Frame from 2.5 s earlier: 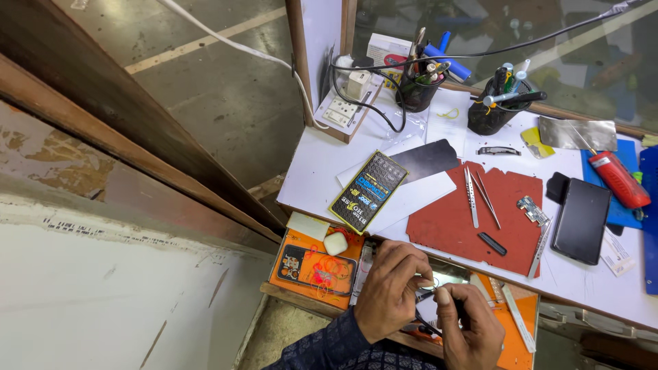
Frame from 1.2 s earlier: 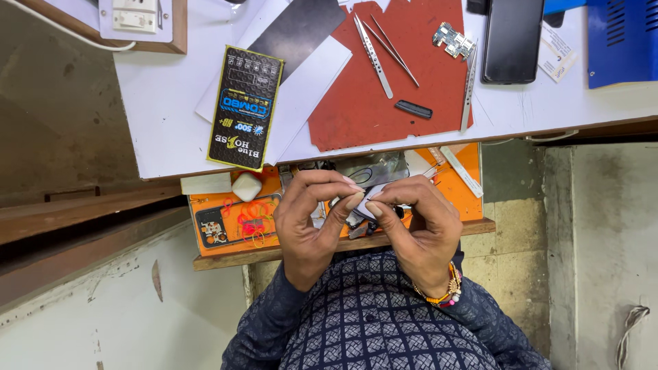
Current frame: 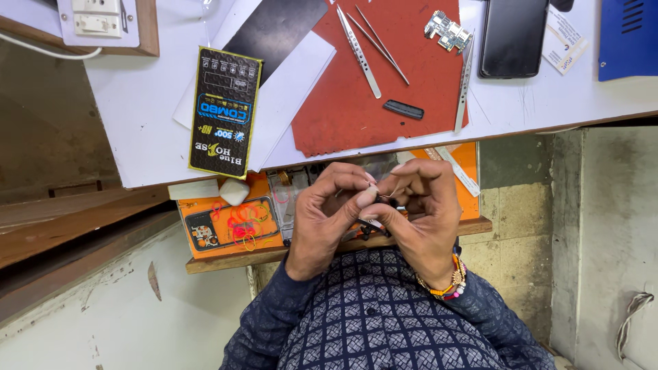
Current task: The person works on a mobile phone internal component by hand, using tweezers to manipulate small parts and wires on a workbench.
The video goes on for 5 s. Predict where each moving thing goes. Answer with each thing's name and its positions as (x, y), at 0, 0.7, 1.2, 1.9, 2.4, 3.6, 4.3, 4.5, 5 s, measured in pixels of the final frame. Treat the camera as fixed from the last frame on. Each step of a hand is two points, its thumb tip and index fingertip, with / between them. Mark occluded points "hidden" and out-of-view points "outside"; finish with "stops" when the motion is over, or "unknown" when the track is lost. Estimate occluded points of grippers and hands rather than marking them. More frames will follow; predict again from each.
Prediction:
small black cable component with thin wires: (370, 214) (379, 218) (374, 218) (360, 219) (338, 217) (331, 217) (332, 225) (343, 217) (347, 213)
left hand: (365, 196)/(370, 187) (368, 201)/(379, 196) (367, 205)/(376, 200) (361, 199)/(365, 202) (365, 202)/(364, 204) (362, 196)/(356, 202) stops
right hand: (370, 206)/(399, 173) (401, 185)/(389, 171) (392, 196)/(397, 178) (414, 173)/(435, 175) (382, 198)/(387, 183) (428, 173)/(435, 170) (381, 201)/(399, 192) (386, 203)/(411, 195) (373, 184)/(423, 188)

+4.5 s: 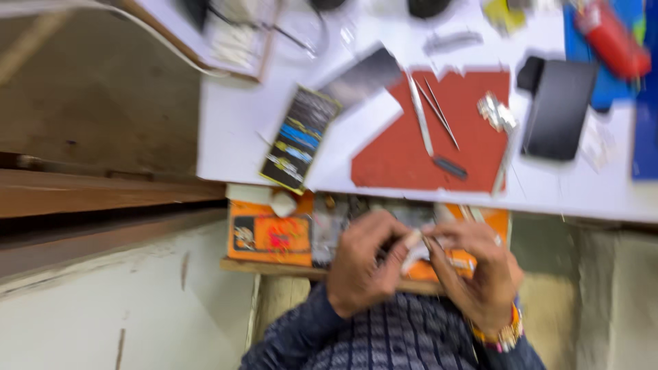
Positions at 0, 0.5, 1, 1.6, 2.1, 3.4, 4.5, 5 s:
small black cable component with thin wires: (389, 247) (390, 245) (392, 244) (388, 235) (390, 239) (404, 254) (395, 256) (402, 259)
left hand: (410, 241)/(406, 240) (408, 233)/(403, 237) (410, 233)/(404, 229) (414, 226)/(409, 221) (416, 227)/(412, 224) (400, 261)/(394, 247) (392, 267)/(387, 261) (397, 275)/(387, 255)
right hand: (428, 244)/(456, 240) (416, 227)/(463, 239) (430, 227)/(483, 243) (442, 228)/(456, 213) (435, 230)/(461, 220) (418, 253)/(457, 250) (406, 276)/(449, 272) (415, 269)/(456, 267)

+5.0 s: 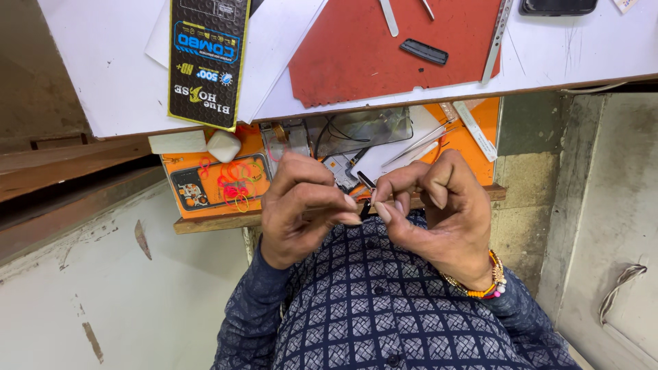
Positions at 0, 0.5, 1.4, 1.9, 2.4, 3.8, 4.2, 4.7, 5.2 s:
small black cable component with thin wires: (366, 199) (366, 192) (376, 201) (347, 188) (347, 186) (360, 186) (362, 185) (364, 180) (376, 179)
long steel tweezers: (415, 145) (415, 145) (415, 145) (415, 145) (415, 145) (415, 145) (409, 153) (532, 146) (492, 164)
left hand: (363, 220)/(346, 200) (369, 214)/(359, 204) (376, 215)/(368, 187) (377, 183)/(373, 178) (380, 176)/(383, 167) (375, 164)/(376, 155) (365, 155)/(371, 144) (365, 147)/(370, 135) (375, 157)/(381, 139)
right hand: (384, 207)/(433, 197) (382, 213)/(431, 203) (400, 202)/(447, 194) (431, 168)/(457, 160) (399, 169)/(409, 158) (467, 133)/(457, 119) (442, 159)/(425, 133) (467, 152)/(505, 136) (438, 153)/(484, 144)

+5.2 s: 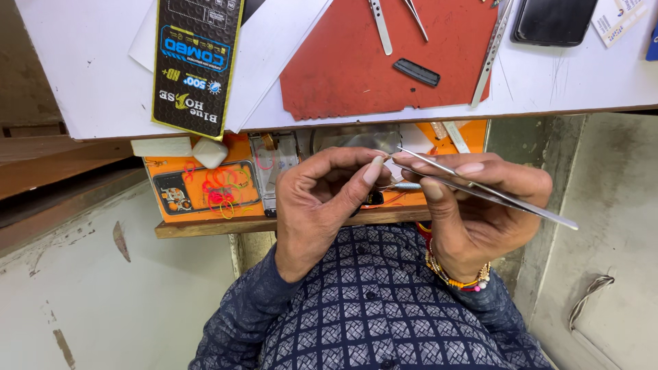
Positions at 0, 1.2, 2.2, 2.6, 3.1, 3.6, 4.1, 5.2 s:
long steel tweezers: (485, 190) (468, 199) (443, 224) (443, 225) (440, 225) (441, 224) (440, 224) (446, 218)
right hand: (433, 175)/(478, 170) (418, 181)/(462, 173) (393, 195)/(416, 191) (394, 196)/(416, 191) (394, 198)/(415, 193) (391, 197)/(416, 191) (393, 196)/(414, 191) (404, 179)/(417, 181)

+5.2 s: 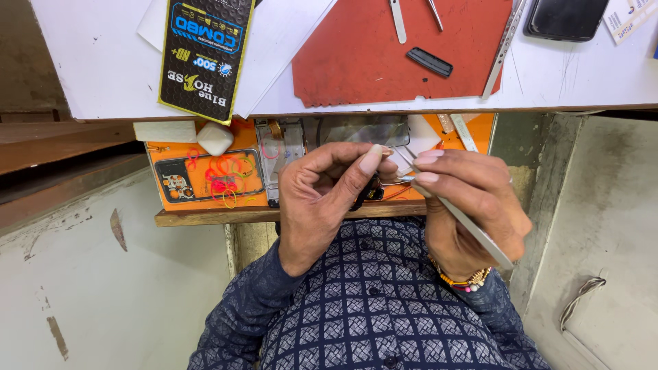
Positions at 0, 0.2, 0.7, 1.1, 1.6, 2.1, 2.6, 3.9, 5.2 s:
small black cable component with thin wires: (369, 191) (363, 187) (371, 191) (371, 192) (369, 190) (369, 191) (373, 189) (356, 189) (339, 174)
long steel tweezers: (456, 213) (459, 220) (488, 200) (473, 206) (470, 205) (478, 159) (439, 181) hidden (482, 173)
left hand: (370, 161)/(382, 150) (366, 155)/(377, 147) (372, 162)/(383, 151) (376, 165)/(386, 150) (372, 161)/(385, 149) (369, 159)/(383, 151) (371, 166)/(381, 158) (364, 160)/(369, 154) (379, 156)/(377, 147)
right hand: (414, 173)/(430, 175) (418, 179)/(432, 182) (435, 176)/(461, 172) (423, 177)/(448, 176) (423, 177)/(449, 176) (437, 160)/(441, 146) (407, 152)/(406, 151) (400, 141)/(404, 138) (416, 162)/(414, 142)

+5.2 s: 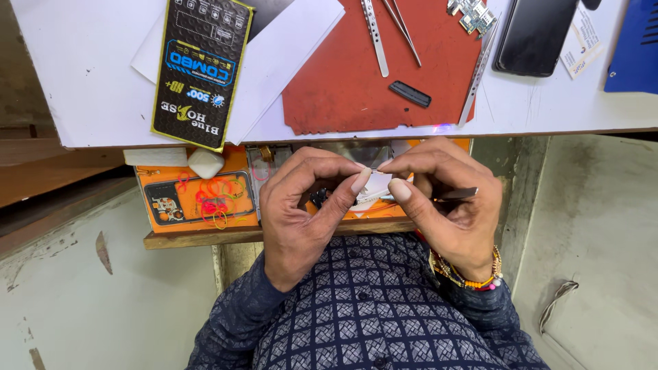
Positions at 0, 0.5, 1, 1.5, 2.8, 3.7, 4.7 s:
long steel tweezers: (450, 195) (449, 177) (449, 177) (446, 194) (449, 222) (437, 232) (452, 190)
left hand: (359, 180)/(357, 172) (362, 184)/(359, 175) (361, 185)/(360, 175) (362, 185)/(358, 178) (354, 183)/(350, 174) (356, 185)/(350, 176) (362, 193)/(353, 183)
right hand: (393, 184)/(390, 166) (399, 184)/(387, 181) (393, 192)/(386, 186) (386, 186)/(385, 174) (400, 204)/(421, 190) (398, 205)/(414, 204) (415, 198)/(406, 181)

